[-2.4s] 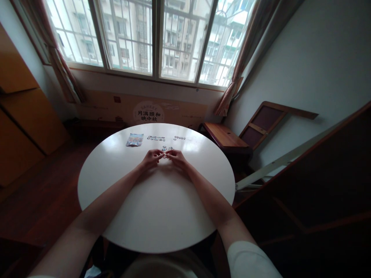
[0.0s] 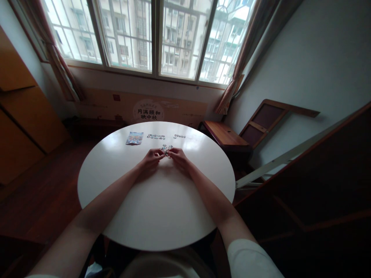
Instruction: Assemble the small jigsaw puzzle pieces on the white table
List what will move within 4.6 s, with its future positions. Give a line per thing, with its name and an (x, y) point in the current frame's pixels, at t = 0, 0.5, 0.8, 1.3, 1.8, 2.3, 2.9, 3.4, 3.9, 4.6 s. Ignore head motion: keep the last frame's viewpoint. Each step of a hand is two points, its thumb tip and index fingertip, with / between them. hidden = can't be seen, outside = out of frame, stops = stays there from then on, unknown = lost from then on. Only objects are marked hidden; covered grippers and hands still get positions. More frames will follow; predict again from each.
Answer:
small jigsaw puzzle piece: (166, 152) (166, 152) (167, 152) (167, 152) (167, 152) (178, 147) (181, 150) (179, 149) (179, 144) (179, 139)
right hand: (167, 152)/(167, 153) (168, 152)/(168, 154) (168, 153)/(167, 154) (167, 153)/(167, 153) (167, 153)/(167, 153) (179, 148)/(179, 149) (182, 150)/(182, 152) (178, 151)/(178, 152) (179, 148)/(177, 146) (179, 144)/(178, 140)

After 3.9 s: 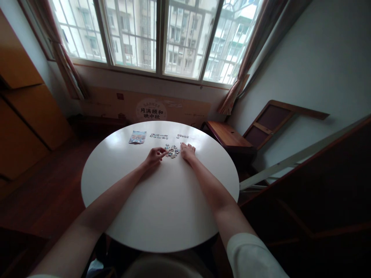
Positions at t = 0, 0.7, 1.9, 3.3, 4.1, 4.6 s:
right hand: (182, 148)/(179, 146) (181, 144)/(180, 140) (178, 142)/(181, 138) (177, 151)/(177, 150) stops

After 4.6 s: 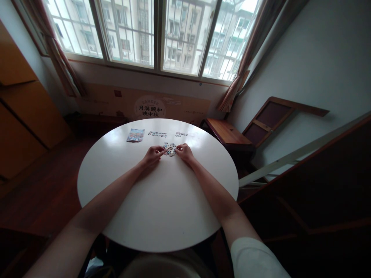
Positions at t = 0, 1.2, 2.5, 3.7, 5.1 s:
small jigsaw puzzle piece: (175, 148) (167, 149) stops
right hand: (176, 150)/(176, 148) (168, 150)/(169, 148) stops

